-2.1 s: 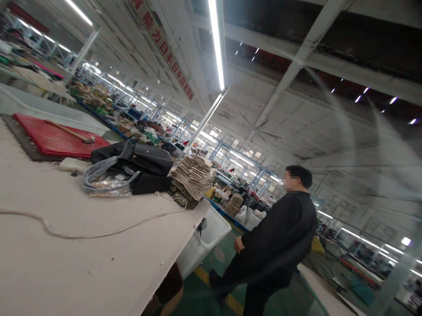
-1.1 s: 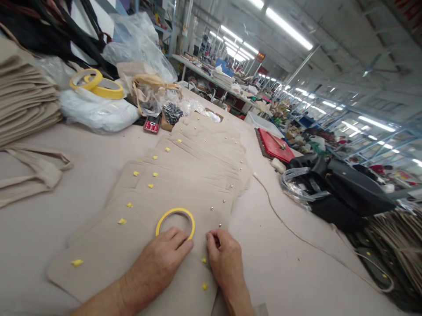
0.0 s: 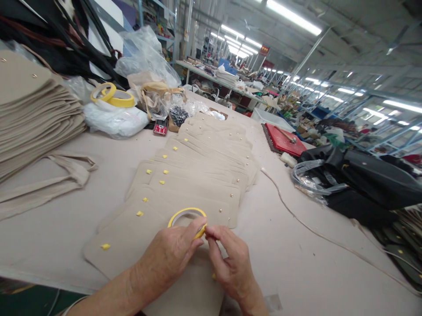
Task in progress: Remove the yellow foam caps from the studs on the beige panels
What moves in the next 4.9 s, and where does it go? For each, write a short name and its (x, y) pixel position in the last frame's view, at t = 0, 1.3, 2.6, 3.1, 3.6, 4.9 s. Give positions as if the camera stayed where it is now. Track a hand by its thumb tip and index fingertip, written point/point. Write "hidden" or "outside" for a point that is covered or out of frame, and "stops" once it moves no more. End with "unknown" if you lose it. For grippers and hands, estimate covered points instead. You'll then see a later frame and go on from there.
yellow tape roll: (187, 223) (194, 215) (191, 211) (190, 220) (195, 211) (192, 208)
left hand: (201, 240)/(206, 222) (205, 233)/(204, 236) (201, 226)/(212, 216) (202, 234)/(207, 233) (207, 225)/(208, 231) (200, 221)/(203, 226)
right hand: (211, 242)/(202, 235) (222, 208)/(221, 214) (221, 222)/(217, 218) (214, 237)/(207, 240) (232, 223)/(231, 229) (231, 228)/(229, 232)

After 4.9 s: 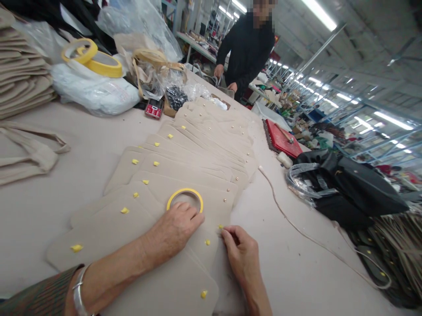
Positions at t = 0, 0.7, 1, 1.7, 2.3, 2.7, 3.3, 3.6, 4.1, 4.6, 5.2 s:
yellow tape roll: (185, 205) (192, 216) (194, 219) (198, 209) (194, 209) (194, 209) (190, 199) (186, 199) (190, 194) (196, 207) (200, 210)
left hand: (193, 221)/(196, 226) (204, 234)/(219, 216) (206, 240)/(217, 224) (210, 226)/(209, 232) (203, 227)/(203, 231) (201, 227)/(202, 231) (198, 215)/(203, 219) (195, 213)/(202, 213) (195, 210)/(201, 213) (206, 226)/(218, 213) (214, 229)/(212, 238)
right hand: (225, 229)/(222, 232) (222, 233)/(218, 228) (215, 240)/(205, 241) (231, 211)/(228, 214) (224, 207)/(224, 205) (226, 211)/(222, 212) (223, 223)/(220, 227) (235, 218)/(230, 215) (234, 205)/(234, 200) (217, 229)/(211, 224) (222, 227)/(218, 231)

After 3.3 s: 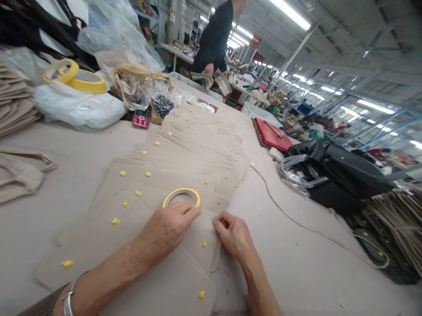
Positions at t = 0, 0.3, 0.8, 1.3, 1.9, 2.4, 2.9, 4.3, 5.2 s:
yellow tape roll: (181, 203) (177, 203) (182, 198) (186, 209) (190, 212) (188, 210) (188, 211) (188, 216) (192, 211)
left hand: (190, 217)/(196, 221) (187, 215)/(194, 214) (188, 213)/(194, 215) (197, 227)/(208, 213) (205, 228)/(204, 237) (198, 228)/(198, 233) (199, 229)/(198, 233) (200, 228)/(201, 236) (203, 231)/(201, 234)
right hand: (217, 223)/(215, 227) (229, 216)/(225, 215) (227, 203)/(228, 199) (209, 228)/(202, 224) (214, 226)/(210, 230) (220, 218)/(220, 224) (220, 220)/(221, 219) (214, 233)/(207, 234) (218, 207)/(216, 212)

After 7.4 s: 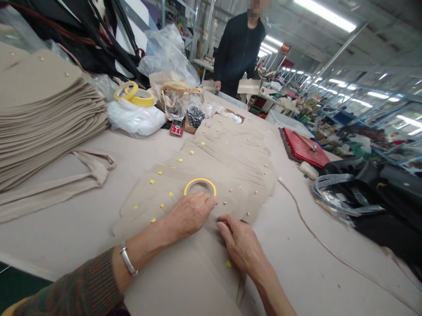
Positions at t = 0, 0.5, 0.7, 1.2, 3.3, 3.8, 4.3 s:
yellow tape roll: (200, 191) (195, 184) (180, 165) (191, 194) hidden hidden (184, 202)
small stack of beige panels: (181, 283) (173, 279) (212, 255) (291, 276) outside hidden hidden
left hand: (210, 208)/(213, 208) (204, 194)/(209, 190) (182, 180)/(185, 173) (194, 207)/(195, 199) unknown
right hand: (221, 224)/(218, 224) (191, 298)/(191, 265) (241, 295)/(235, 282) (307, 292)/(296, 261) outside unknown

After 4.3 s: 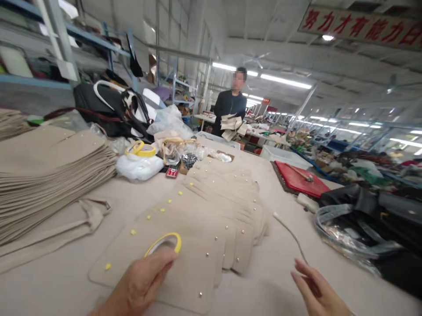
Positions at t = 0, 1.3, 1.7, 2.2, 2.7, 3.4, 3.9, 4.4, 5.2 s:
yellow tape roll: (164, 248) (157, 289) (172, 274) (173, 280) (172, 281) (160, 283) (160, 281) (161, 278) (173, 280)
left hand: (166, 269)/(176, 259) (168, 312)/outside (182, 302)/(183, 313) (184, 312)/(183, 313) (183, 311)/(181, 315) (169, 306)/(184, 280) (156, 278)/(160, 269) outside (183, 310)/(184, 313)
right hand: (286, 277)/(287, 266) outside (205, 291)/(208, 302) (200, 294)/(199, 307) (205, 303)/(202, 308) (197, 309)/(193, 309) unknown

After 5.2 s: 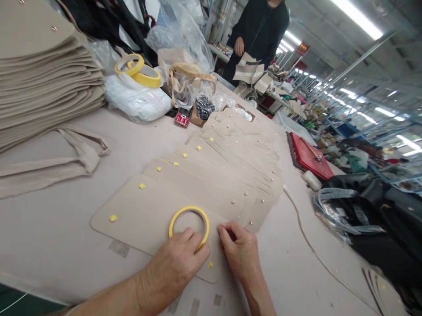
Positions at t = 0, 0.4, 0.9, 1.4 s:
yellow tape roll: (189, 228) (189, 227) (186, 227) (185, 247)
left hand: (199, 252)/(201, 256) (198, 253)/(199, 257) (194, 251)/(203, 253) (199, 266)/(210, 239)
right hand: (222, 226)/(219, 235) (226, 232)/(223, 233) (221, 241)/(217, 247) (226, 263)/(218, 254)

